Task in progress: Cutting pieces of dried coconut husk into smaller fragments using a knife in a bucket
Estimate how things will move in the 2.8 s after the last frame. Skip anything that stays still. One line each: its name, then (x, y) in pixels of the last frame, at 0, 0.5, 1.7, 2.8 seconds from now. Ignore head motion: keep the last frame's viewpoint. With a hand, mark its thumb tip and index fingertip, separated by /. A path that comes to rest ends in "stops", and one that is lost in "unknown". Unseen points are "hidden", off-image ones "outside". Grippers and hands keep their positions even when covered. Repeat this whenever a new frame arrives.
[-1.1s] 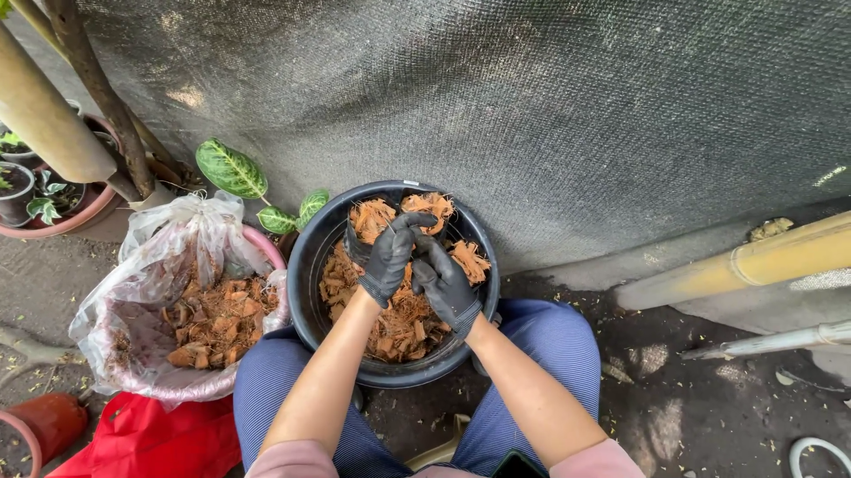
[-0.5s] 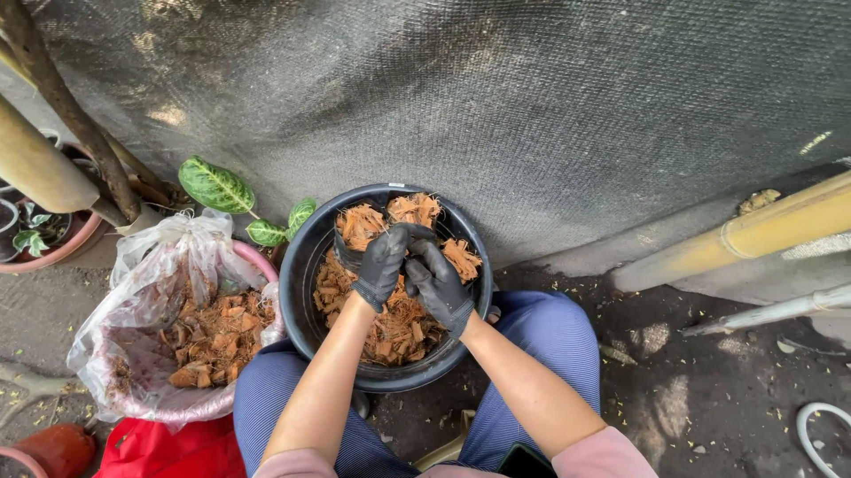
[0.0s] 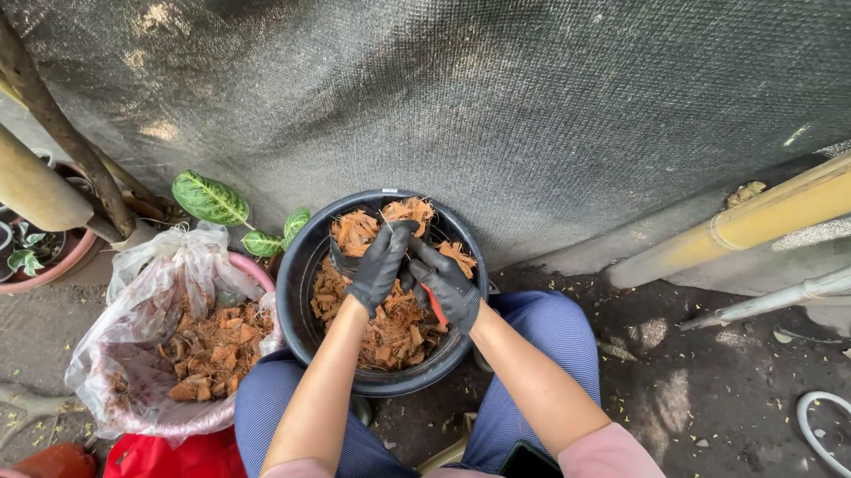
knife with orange-red handle: (429, 295) (410, 259) (397, 270) (400, 271)
piece of dried coconut husk: hidden (405, 270) (383, 265) (389, 275)
left hand: (401, 228)/(409, 221) (413, 248)/(397, 237) (368, 231)/(397, 212) (374, 225)/(410, 231)

